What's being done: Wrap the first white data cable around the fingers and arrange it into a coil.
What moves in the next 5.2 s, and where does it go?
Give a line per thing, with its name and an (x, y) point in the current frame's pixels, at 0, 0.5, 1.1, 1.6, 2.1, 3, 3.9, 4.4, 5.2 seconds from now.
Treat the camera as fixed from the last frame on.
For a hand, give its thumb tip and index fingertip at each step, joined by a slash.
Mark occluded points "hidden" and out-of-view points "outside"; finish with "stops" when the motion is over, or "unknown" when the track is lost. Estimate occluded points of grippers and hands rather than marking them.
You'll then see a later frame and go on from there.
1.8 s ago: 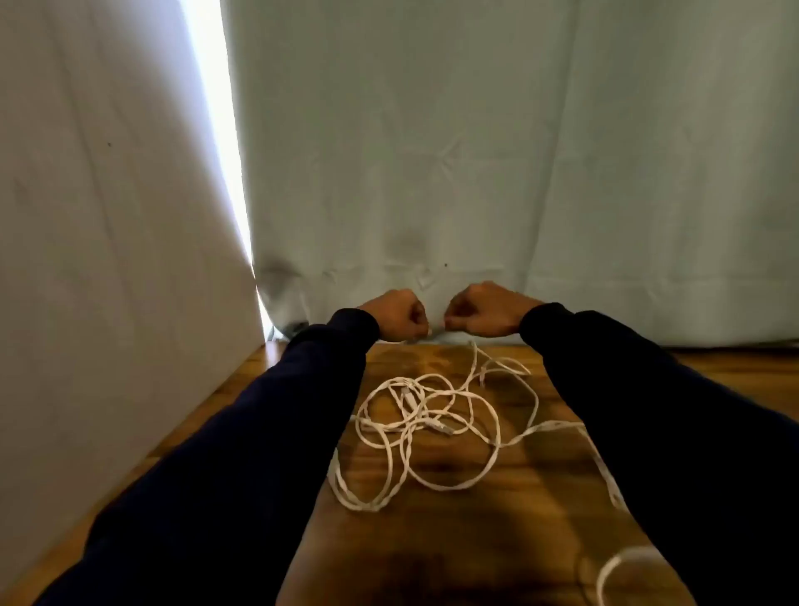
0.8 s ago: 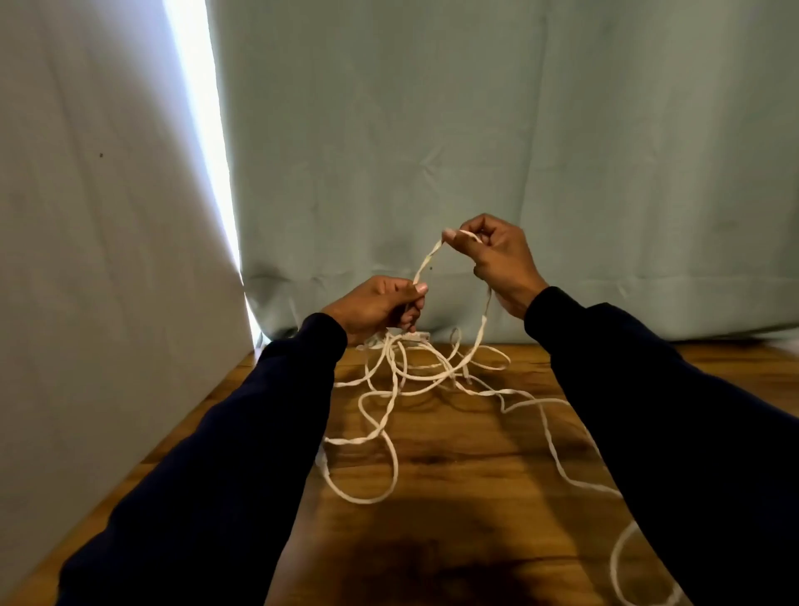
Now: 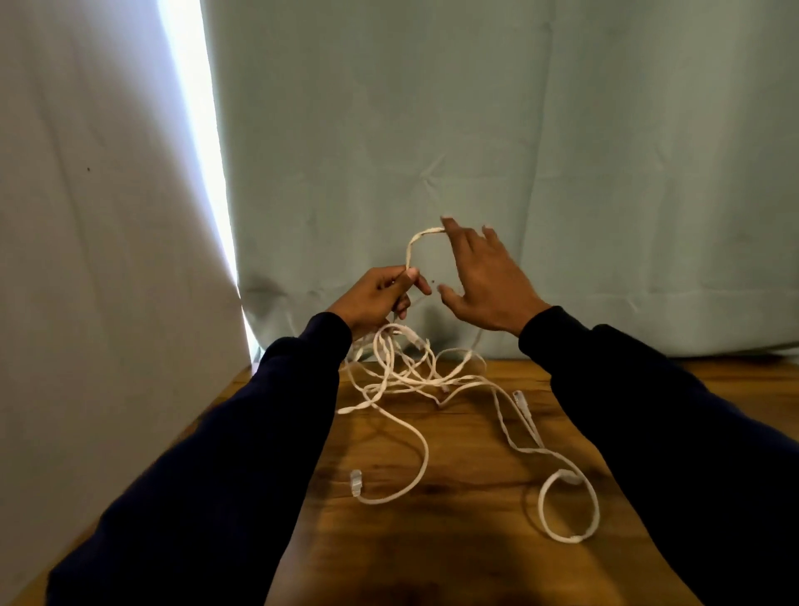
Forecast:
white data cable: (409, 331) (409, 335) (427, 359) (438, 353) (437, 346) (424, 342) (398, 351) (400, 345) (425, 287)
white data cable: hidden hidden hidden hidden hidden hidden (439, 444) (432, 442) (431, 431)
left hand: (415, 269)/(428, 291) (416, 338)/(416, 340) (412, 295)/(425, 302) (436, 269)/(439, 280) (434, 295)/(441, 299) (427, 287)/(434, 307) (414, 305)/(421, 318) (416, 266)/(422, 288) (424, 302)/(424, 338)
right hand: (440, 283)/(453, 216) (434, 234)/(439, 235) (471, 239)/(486, 193) (427, 260)/(441, 279) (497, 197)/(486, 210) (487, 223)/(495, 231) (473, 243)/(476, 236) (433, 286)/(425, 246) (487, 215)/(485, 193)

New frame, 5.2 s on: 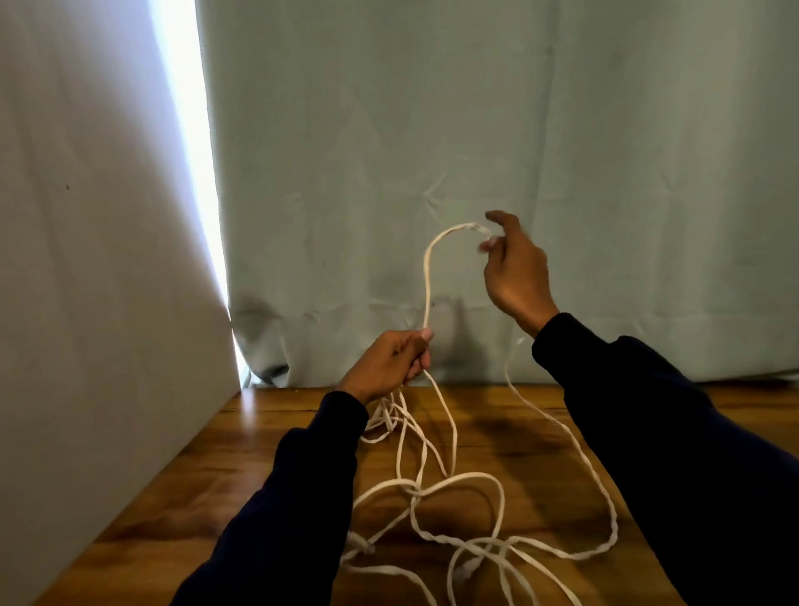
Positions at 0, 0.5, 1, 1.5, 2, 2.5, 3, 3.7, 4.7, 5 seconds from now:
white data cable: (428, 312) (424, 340) (436, 316) (429, 321) (449, 296) (433, 276) (425, 308) (450, 301) (436, 279) (426, 273)
left hand: (428, 329)/(428, 367) (435, 304)/(452, 305) (453, 275)/(488, 279) (431, 275)/(456, 280) (444, 253)/(487, 302) (463, 269)/(498, 281) (437, 261)/(449, 260) (434, 241)/(512, 295) (408, 225)/(429, 297) (411, 234)/(426, 287)
right hand: (494, 238)/(492, 215) (433, 308)/(420, 289) (440, 332)/(441, 316) (458, 353)/(430, 328) (472, 271)/(474, 260) (462, 295)/(436, 272) (448, 364)/(418, 330) (474, 274)/(473, 259) (457, 340)/(430, 312) (436, 353)/(443, 380)

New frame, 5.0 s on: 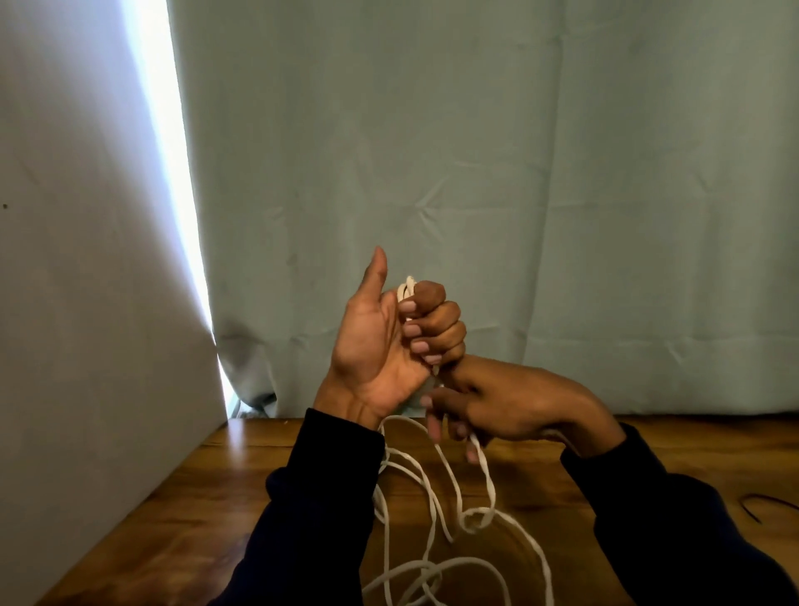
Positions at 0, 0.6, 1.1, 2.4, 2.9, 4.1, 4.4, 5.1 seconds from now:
white data cable: (407, 297) (413, 334) (443, 341) (412, 329) (426, 329) (425, 334) (433, 329) (438, 324)
left hand: (389, 251)/(406, 315) (409, 274)/(439, 312) (397, 267)/(505, 367) (410, 270)/(444, 279) (390, 262)/(433, 277) (452, 270)/(485, 238) (438, 263)/(448, 241) (482, 304)/(499, 361)
right hand: (422, 394)/(430, 429) (451, 390)/(428, 381) (468, 346)/(466, 307) (431, 413)/(418, 357) (449, 395)/(446, 400) (430, 375)/(435, 376) (431, 428)/(439, 419) (483, 300)/(480, 284)

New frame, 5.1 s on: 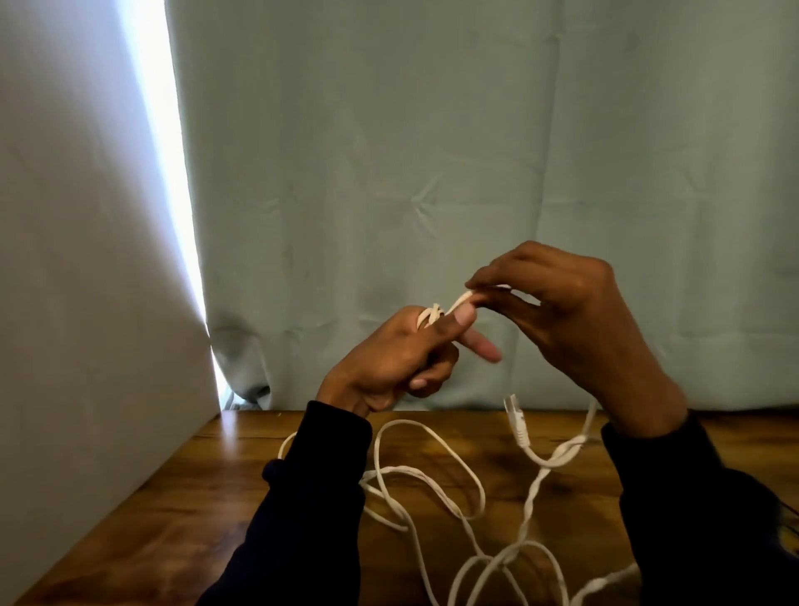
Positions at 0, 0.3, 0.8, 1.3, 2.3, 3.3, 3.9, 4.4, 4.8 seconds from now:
white data cable: (433, 316) (440, 311) (428, 325) (409, 322) (413, 325) (458, 358) (403, 344) (408, 338) (430, 346)
left hand: (477, 297)/(492, 353) (477, 326)/(466, 368) (444, 264)/(478, 239) (413, 264)/(418, 247) (461, 346)/(449, 366) (496, 393)/(496, 436) (443, 331)/(430, 402) (451, 290)/(463, 351) (456, 290)/(451, 325)
right hand: (478, 293)/(475, 277) (469, 291)/(456, 272) (441, 374)/(438, 366) (445, 435)/(419, 380) (455, 344)/(446, 318) (477, 270)/(510, 301) (441, 283)/(414, 311) (446, 269)/(458, 319) (460, 273)/(465, 337)

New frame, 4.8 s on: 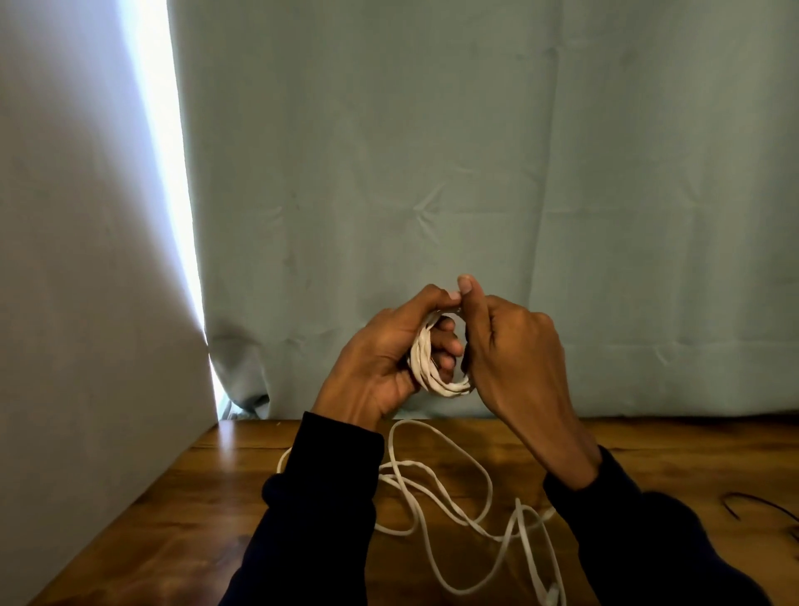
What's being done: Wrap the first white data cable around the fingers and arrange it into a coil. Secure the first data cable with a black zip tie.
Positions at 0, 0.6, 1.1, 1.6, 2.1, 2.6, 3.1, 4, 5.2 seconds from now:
white data cable: (438, 356) (461, 339) (446, 336) (454, 340) (478, 334) (451, 328) (462, 331) (484, 330) (705, 462)
left hand: (463, 300)/(459, 334) (452, 268)/(479, 317) (424, 266)/(452, 322) (448, 277)/(460, 336) (453, 267)/(462, 330) (431, 269)/(452, 316) (455, 272)/(478, 320) (452, 291)/(463, 324) (666, 413)/(676, 450)
right hand: (469, 283)/(472, 346) (472, 274)/(456, 313) (444, 300)/(434, 298) (463, 294)/(462, 316) (475, 267)/(467, 324) (478, 291)/(448, 305) (487, 292)/(469, 306) (564, 276)/(522, 283) outside/(783, 520)

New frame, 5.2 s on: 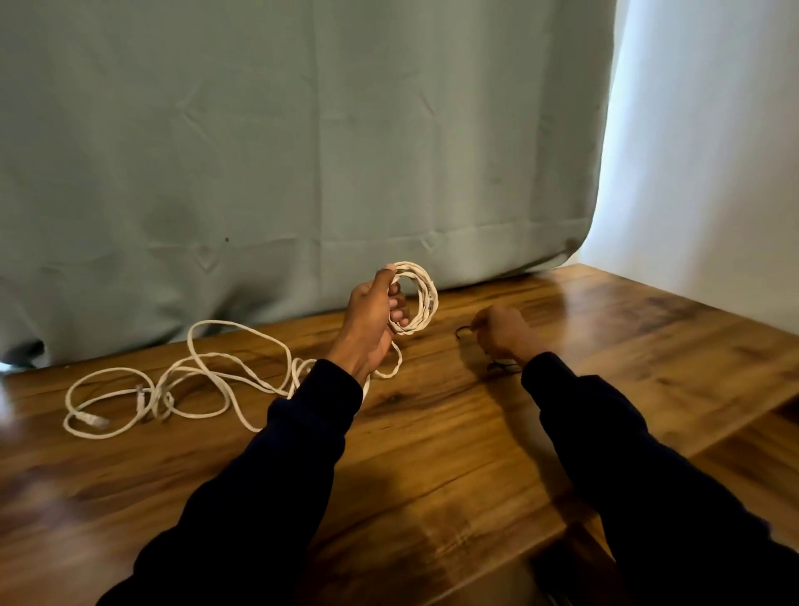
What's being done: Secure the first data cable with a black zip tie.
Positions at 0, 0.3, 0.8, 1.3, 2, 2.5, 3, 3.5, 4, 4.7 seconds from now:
white data cable: (412, 297) (403, 297) (400, 292) (331, 279) (190, 225) (211, 218) (210, 225) (194, 244) (207, 251) (221, 256)
black zip tie: (464, 330) (470, 326) (450, 283) (358, 247) (244, 269) (227, 274) (194, 221) (178, 229) (205, 188) (216, 195)
left hand: (393, 271)/(394, 292) (384, 270)/(386, 291) (379, 264)/(383, 287) (308, 250)/(313, 276) (170, 197)/(210, 218) (166, 196)/(192, 208) (186, 214)/(195, 221) (151, 190)/(174, 193) (164, 192)/(186, 196) (189, 202)/(209, 206)
right hand: (481, 335)/(475, 331) (487, 338)/(492, 341) (461, 291)/(471, 306) (358, 237)/(359, 219) (201, 211)/(177, 208) (212, 221)/(202, 235) (206, 231)/(199, 229) (175, 222)/(190, 259) (199, 169)/(169, 170) (216, 183)/(207, 163)

